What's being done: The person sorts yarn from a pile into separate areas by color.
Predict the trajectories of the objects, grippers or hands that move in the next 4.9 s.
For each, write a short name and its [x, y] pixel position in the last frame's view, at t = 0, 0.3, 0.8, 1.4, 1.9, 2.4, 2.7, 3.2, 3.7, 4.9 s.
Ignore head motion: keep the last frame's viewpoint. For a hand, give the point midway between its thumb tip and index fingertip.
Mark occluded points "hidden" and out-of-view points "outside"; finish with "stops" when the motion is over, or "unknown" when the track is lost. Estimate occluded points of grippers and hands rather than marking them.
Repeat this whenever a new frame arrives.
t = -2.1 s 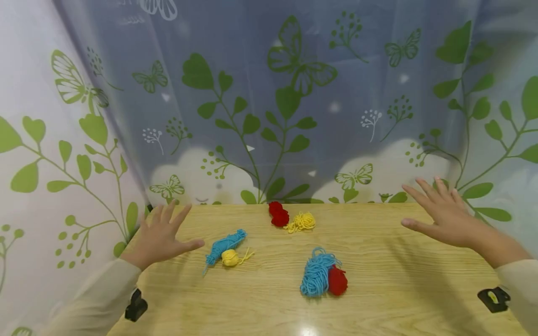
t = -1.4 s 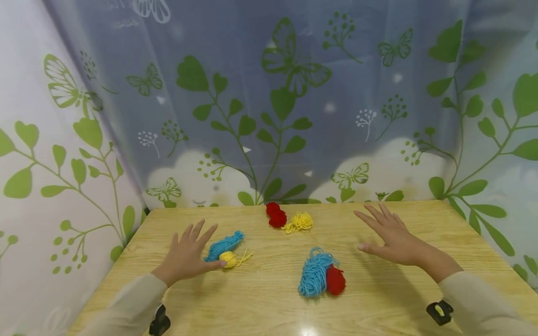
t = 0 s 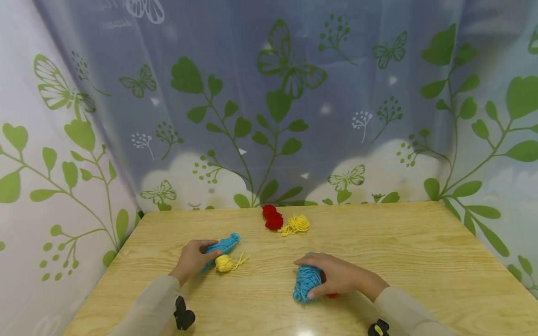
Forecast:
thick blue yarn bundle: [307, 282] [303, 283] [302, 280] [322, 247] [357, 234] [401, 233] [415, 244] [414, 248] stops
slim blue yarn skein: [221, 248] [221, 248] [221, 248] [221, 248] [221, 248] [221, 248] [221, 247] [220, 246] [218, 246] [292, 207]
left hand: [224, 243] [224, 243] [224, 243] [224, 244] [224, 244] [223, 244] [223, 244] [223, 243] [221, 241] [291, 202]
right hand: [299, 272] [298, 273] [297, 271] [315, 242] [350, 228] [394, 226] [405, 235] [407, 240] stops

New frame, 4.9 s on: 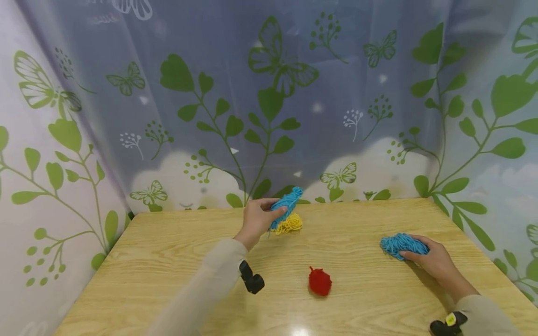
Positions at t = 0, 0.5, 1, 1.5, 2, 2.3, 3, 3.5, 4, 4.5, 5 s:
slim blue yarn skein: [284, 206] [338, 216] [365, 234] [382, 252] [391, 254] [396, 255] [397, 256] [397, 257] [390, 256] stops
left hand: [284, 201] [333, 211] [358, 229] [369, 242] [381, 249] [384, 251] [383, 252] [385, 251] [356, 234] [290, 224] [240, 238]

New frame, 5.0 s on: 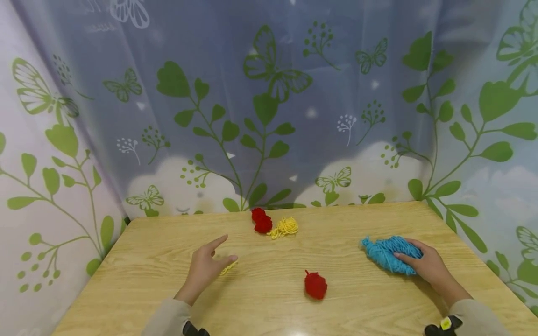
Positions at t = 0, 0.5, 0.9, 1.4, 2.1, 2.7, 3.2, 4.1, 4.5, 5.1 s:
left hand: [236, 242] [224, 256] [220, 259] stops
right hand: [391, 241] [392, 242] [391, 241] [391, 241] [391, 237] [367, 218] [330, 213] [294, 221] [291, 222] [287, 224]

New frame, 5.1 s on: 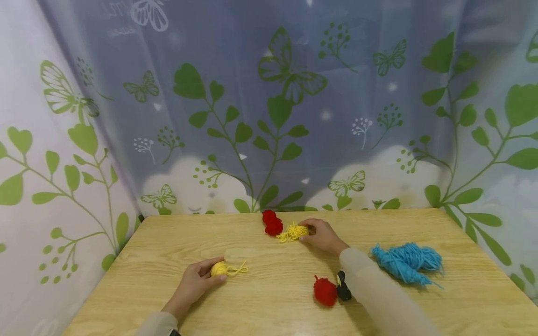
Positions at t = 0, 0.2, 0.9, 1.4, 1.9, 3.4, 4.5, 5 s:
loose yellow yarn bundle: [295, 232] [294, 233] [300, 230] [300, 222] [285, 217] [232, 267] [234, 268] [238, 269]
right hand: [298, 227] [299, 228] [308, 224] [308, 217] [294, 214] [240, 268] [242, 267] [252, 254]

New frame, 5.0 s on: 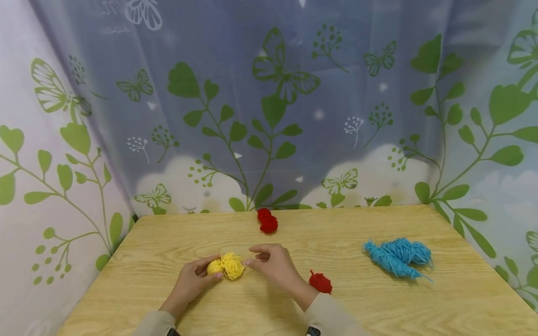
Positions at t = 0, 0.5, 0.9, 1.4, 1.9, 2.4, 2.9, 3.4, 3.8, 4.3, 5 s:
right hand: [248, 251] [283, 242] [307, 255] [314, 274] stops

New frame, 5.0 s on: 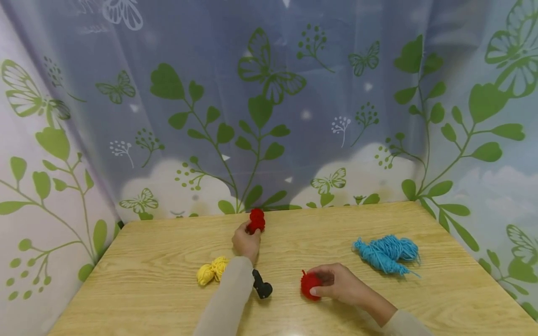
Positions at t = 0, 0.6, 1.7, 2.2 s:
two-lobed red yarn bundle: [256, 221] [263, 217] [288, 260] [297, 273]
left hand: [256, 222] [262, 219] [283, 260] [289, 274]

